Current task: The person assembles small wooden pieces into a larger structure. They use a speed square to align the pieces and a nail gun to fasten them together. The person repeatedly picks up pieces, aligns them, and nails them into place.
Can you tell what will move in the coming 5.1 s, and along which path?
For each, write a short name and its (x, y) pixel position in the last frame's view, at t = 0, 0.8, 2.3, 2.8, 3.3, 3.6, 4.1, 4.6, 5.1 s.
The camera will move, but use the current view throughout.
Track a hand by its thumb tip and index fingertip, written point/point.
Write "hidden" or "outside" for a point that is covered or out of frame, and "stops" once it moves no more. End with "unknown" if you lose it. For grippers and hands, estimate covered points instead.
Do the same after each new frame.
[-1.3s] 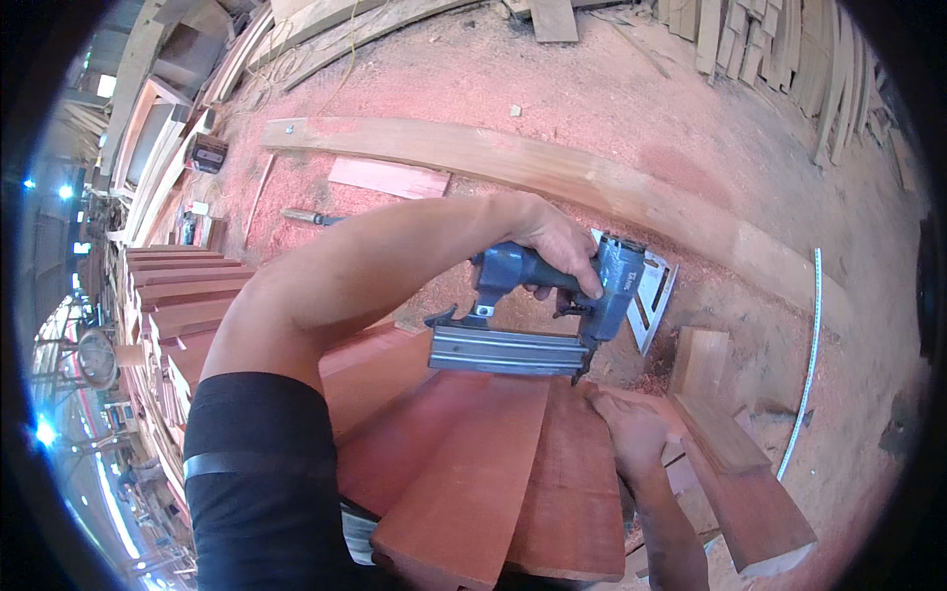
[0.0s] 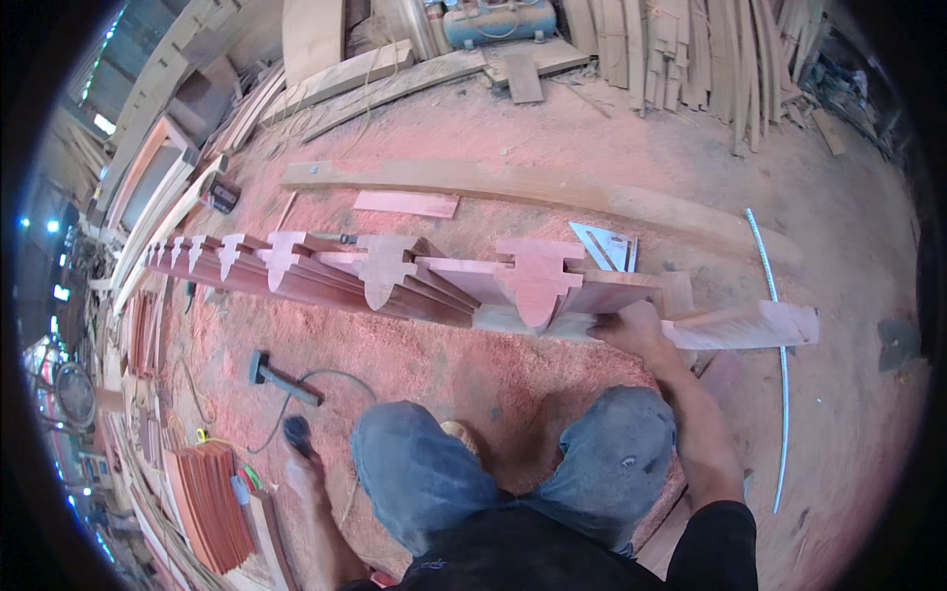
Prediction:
blue pneumatic nail gun: (297, 436) hidden hidden (341, 464) stops
metal speed square: (608, 248) (608, 248) (669, 201) (724, 270) (614, 309) (629, 363) (756, 109) (468, 161) (485, 154)
left hand: (306, 450)/(287, 440) (573, 252)/(557, 240) (578, 254)/(556, 250) (588, 244)/(557, 252) (587, 237)/(552, 250) (581, 239)/(548, 252) (577, 232)/(569, 175) (550, 195)/(542, 177) (522, 184)/(527, 180)
right hand: (592, 332)/(593, 306) (592, 328)/(599, 314) (677, 207)/(695, 177) (673, 304)/(686, 276) (621, 334)/(631, 312) (621, 376)/(633, 367) (692, 177)/(687, 138) (551, 203)/(515, 149) (615, 306)/(616, 272)

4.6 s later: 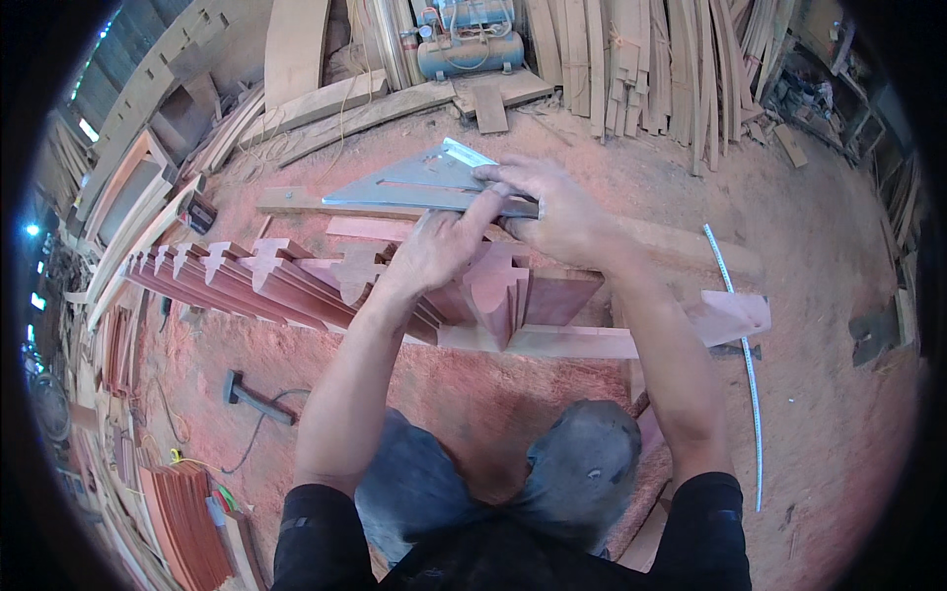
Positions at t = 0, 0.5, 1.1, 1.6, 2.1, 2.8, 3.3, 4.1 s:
metal speed square: (434, 183) (444, 165) (457, 205) (442, 227) (490, 211) (501, 303) (489, 328) (492, 238)
left hand: (504, 210)/(498, 196) (480, 201)/(485, 199) (499, 237)/(496, 232) (489, 242)/(494, 230) (469, 216)/(484, 197) (453, 285)/(473, 276) (454, 289)/(451, 275) (451, 248)/(451, 245)
right hand: (506, 219)/(474, 171) (571, 314)/(572, 285) (557, 339)/(555, 312) (558, 345)/(558, 312) (543, 342)/(539, 305) (565, 368)/(575, 354) (573, 367)/(577, 355) (564, 348)/(577, 340)

